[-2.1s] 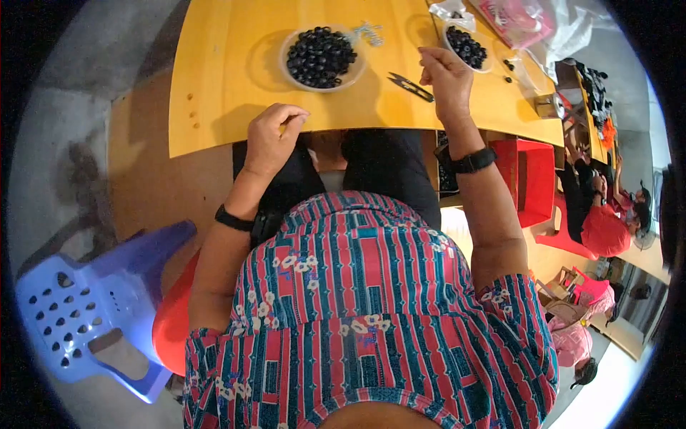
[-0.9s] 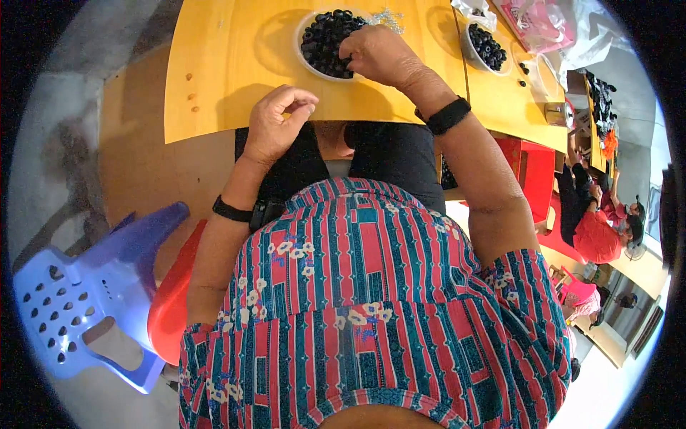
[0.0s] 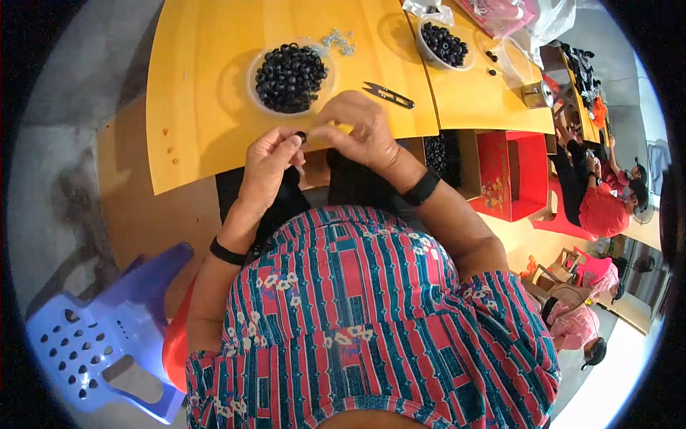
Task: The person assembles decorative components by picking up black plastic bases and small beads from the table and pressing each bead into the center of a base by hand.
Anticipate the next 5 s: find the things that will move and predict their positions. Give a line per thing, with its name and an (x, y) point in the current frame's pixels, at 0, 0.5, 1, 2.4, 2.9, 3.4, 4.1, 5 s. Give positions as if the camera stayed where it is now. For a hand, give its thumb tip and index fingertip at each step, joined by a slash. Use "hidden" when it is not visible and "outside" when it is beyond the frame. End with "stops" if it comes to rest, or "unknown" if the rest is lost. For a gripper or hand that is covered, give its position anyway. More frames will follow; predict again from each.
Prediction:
small silver spring: hidden hidden hidden hidden hidden (352, 70) (309, 129) (306, 128)
right hand: (319, 132)/(320, 123) (335, 55)/(329, 49) (340, 59)/(338, 53) (343, 68)/(349, 66) (348, 67)/(352, 68) (355, 69)/(357, 67) (315, 127)/(318, 123) (311, 127)/(314, 134)

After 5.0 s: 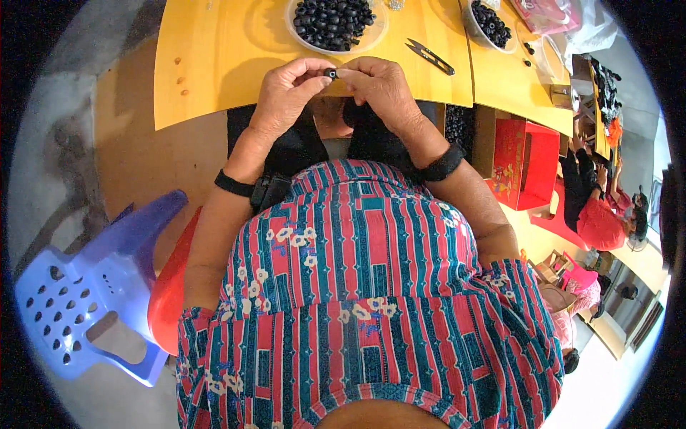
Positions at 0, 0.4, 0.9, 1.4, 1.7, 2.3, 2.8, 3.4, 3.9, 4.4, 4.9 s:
black plastic barrel base: (329, 73) (330, 75) (334, 83) (341, 83) (343, 83) (338, 77) (335, 77) (343, 77) stops
small silver spring: (336, 73) (337, 75) (339, 84) (345, 84) (347, 84) (342, 78) (338, 78) (346, 78) hidden hidden hidden
left hand: (326, 79)/(331, 69) (327, 83)/(329, 73) (333, 92)/(334, 82) (337, 91)/(338, 82) (339, 92)/(342, 83) (333, 84)/(336, 76) (331, 87)/(336, 76) (337, 85)/(342, 75) (343, 88)/(345, 77) (339, 86)/(344, 77) (337, 87)/(341, 79)
right hand: (342, 72)/(342, 81) (342, 70)/(340, 81) (382, 46)/(381, 47) (369, 33)/(374, 31) (369, 40)/(377, 34) (374, 29)/(380, 22) (358, 91)/(365, 87) (370, 78)/(369, 69) (365, 82)/(367, 70) (363, 85)/(366, 72) (357, 84)/(362, 72)

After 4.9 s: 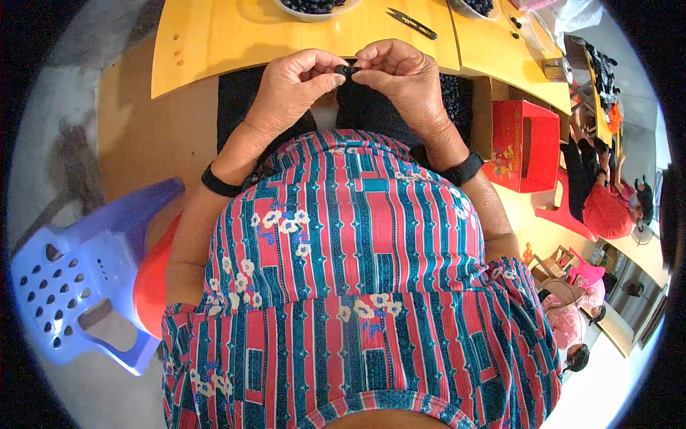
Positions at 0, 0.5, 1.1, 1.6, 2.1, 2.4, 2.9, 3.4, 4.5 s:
black plastic barrel base: (342, 71) (342, 73) (342, 75) (342, 76) (355, 82) (342, 78) (344, 77) stops
small black plastic insert: (354, 70) (356, 73) (354, 76) (350, 74) (365, 82) (351, 78) (352, 76) (351, 75) (353, 69)
left hand: (335, 78)/(340, 69) (335, 81)/(339, 72) (333, 82)/(339, 72) (334, 83)/(338, 76) (352, 89)/(353, 82) (341, 86)/(344, 79) (342, 84)/(346, 77) stops
right hand: (356, 74)/(360, 60) (358, 79)/(361, 64) (360, 79)/(357, 63) (353, 78)/(354, 72) (372, 85)/(369, 78) (356, 81)/(355, 72) (359, 82)/(357, 72) (357, 77)/(353, 70) (361, 73)/(359, 67)

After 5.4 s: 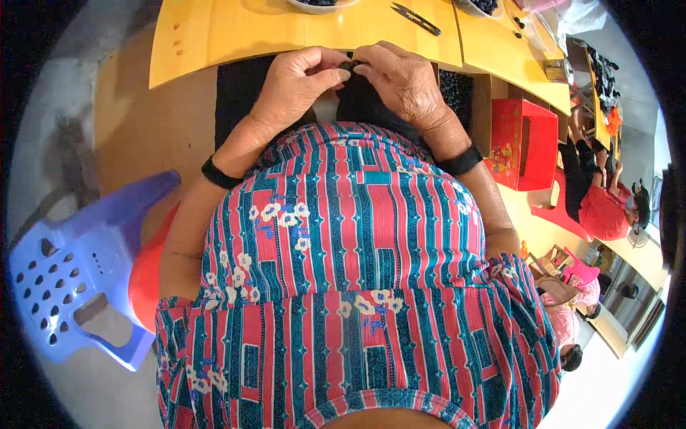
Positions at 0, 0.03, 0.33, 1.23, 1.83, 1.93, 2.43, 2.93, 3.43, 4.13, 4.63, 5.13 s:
black plastic barrel base: (346, 66) (346, 67) (356, 67) (359, 75) (342, 66) (345, 66) (344, 59) (343, 58) (344, 53) (357, 62) (342, 57) (345, 62)
small black plastic insert: (355, 64) (355, 65) (366, 65) (366, 73) (349, 65) (350, 65) (353, 58) (352, 57) (354, 52) (368, 63) (351, 58) (353, 63)
left hand: (345, 73)/(348, 66) (345, 74)/(348, 66) (353, 76)/(357, 68) (353, 81)/(359, 77) (339, 70)/(344, 68) (342, 71)/(346, 68) (345, 68)/(345, 61) (340, 66)/(340, 56) (342, 63)/(341, 53) (349, 69)/(348, 54) (338, 64)/(339, 51) (341, 68)/(344, 53)
right hand: (362, 71)/(360, 58) (362, 71)/(360, 58) (371, 73)/(368, 59) (373, 79)/(371, 66) (361, 71)/(356, 59) (363, 71)/(357, 58) (363, 62)/(358, 57) (361, 63)/(361, 54) (359, 58)/(354, 50) (376, 61)/(371, 59) (360, 56)/(345, 67) (362, 60)/(348, 74)

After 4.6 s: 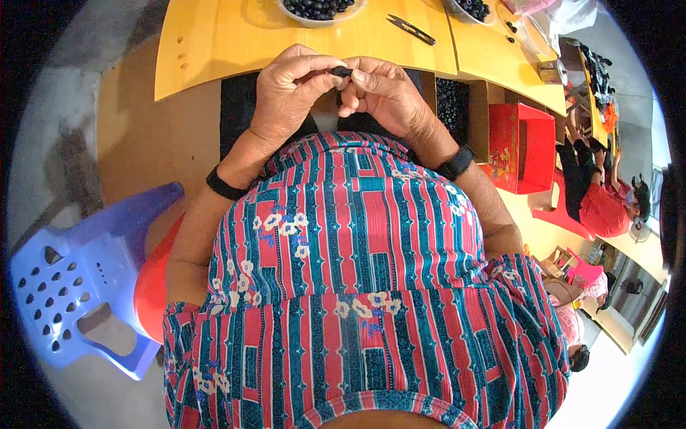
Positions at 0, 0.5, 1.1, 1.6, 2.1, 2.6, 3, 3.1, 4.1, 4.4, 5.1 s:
black plastic barrel base: (339, 72) (342, 77) (345, 77) (350, 81) (342, 70) (348, 72) stops
left hand: (336, 78)/(336, 66) (339, 83)/(341, 68) (341, 85)/(343, 70) (345, 85)/(349, 73) (344, 78)/(341, 64) (347, 80)/(346, 74) (339, 77)/(342, 70) (340, 79)/(343, 73) (343, 82)/(344, 75) stops
right hand: (357, 70)/(343, 82) (358, 75)/(345, 89) (347, 87)/(342, 85) (355, 84)/(345, 86) (358, 67)/(348, 87) (362, 64)/(351, 62) (358, 63)/(351, 64) (361, 64)/(353, 62) (360, 69)/(354, 68) (363, 73)/(360, 69) (354, 75)/(352, 71)

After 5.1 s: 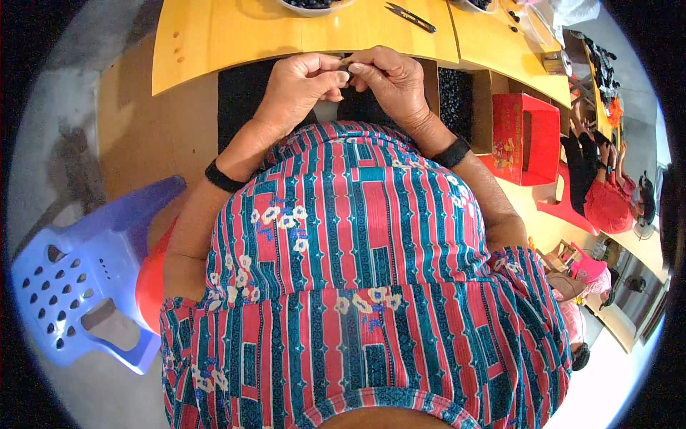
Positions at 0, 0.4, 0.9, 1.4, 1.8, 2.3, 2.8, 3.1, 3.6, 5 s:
left hand: (345, 75)/(346, 72) (339, 73)/(343, 70) (341, 75)/(342, 73) (345, 79)/(347, 78) (339, 73)/(340, 73) (341, 73)/(342, 65) (339, 74)/(341, 68) (338, 71)/(338, 63) (340, 71)/(341, 63) (335, 72)/(339, 58)
right hand: (354, 68)/(351, 64) (360, 69)/(352, 61) (360, 70)/(353, 60) (363, 75)/(353, 64) (355, 69)/(347, 61) (359, 64)/(352, 63) (355, 66)/(349, 64) (357, 63)/(351, 63) (359, 57)/(351, 60) (351, 63)/(343, 79)

